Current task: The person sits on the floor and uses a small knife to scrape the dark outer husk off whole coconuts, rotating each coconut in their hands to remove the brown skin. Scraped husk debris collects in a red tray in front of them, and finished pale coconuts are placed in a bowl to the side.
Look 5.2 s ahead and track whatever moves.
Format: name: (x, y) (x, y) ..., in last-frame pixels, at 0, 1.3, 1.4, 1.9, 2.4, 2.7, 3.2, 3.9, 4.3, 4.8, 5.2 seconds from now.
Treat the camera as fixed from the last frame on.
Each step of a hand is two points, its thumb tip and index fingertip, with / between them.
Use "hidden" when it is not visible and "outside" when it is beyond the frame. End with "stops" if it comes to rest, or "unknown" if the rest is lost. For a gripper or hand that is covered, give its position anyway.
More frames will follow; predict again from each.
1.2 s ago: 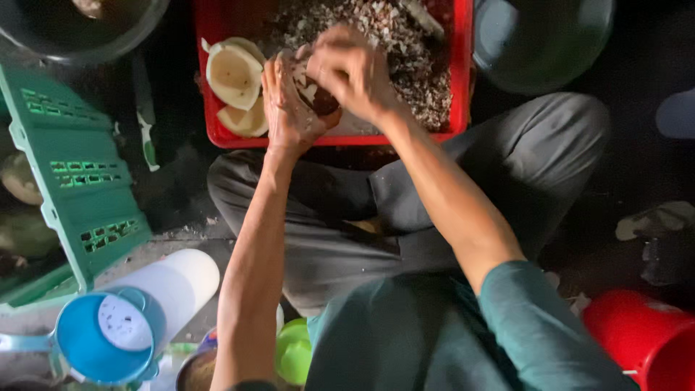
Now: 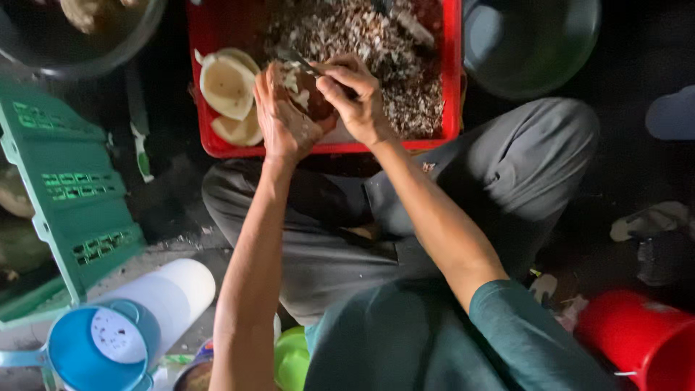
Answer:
partly peeled brown coconut: (304, 92) (304, 82) (299, 89) hidden hidden hidden hidden hidden hidden hidden (330, 46)
small scraping knife: (302, 63) hidden hidden hidden outside hidden hidden hidden hidden outside (369, 15)
left hand: (331, 112)/(279, 62) (332, 99)/(293, 62) (331, 89)/(288, 57) unknown
right hand: (327, 77)/(321, 69) (307, 69)/(314, 72) (309, 78)/(313, 73) unknown

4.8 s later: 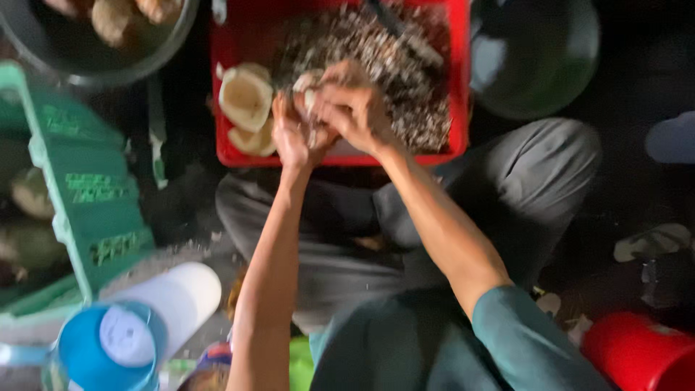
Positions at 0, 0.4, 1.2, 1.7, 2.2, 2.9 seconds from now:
partly peeled brown coconut: (308, 104) (387, 175) (401, 185) stops
small scraping knife: (369, 108) (399, 159) (399, 166) (399, 171) (407, 162) (417, 152)
left hand: (343, 101)/(286, 69) (399, 188)/(367, 162) (411, 196)/(388, 172) (411, 194)/(390, 173) (410, 198)/(384, 178) (412, 194)/(389, 172)
right hand: (325, 80)/(325, 74) (402, 163)/(398, 162) (393, 174)/(391, 171) (403, 179)/(401, 174) (411, 165)/(407, 160) (424, 162)/(420, 159)

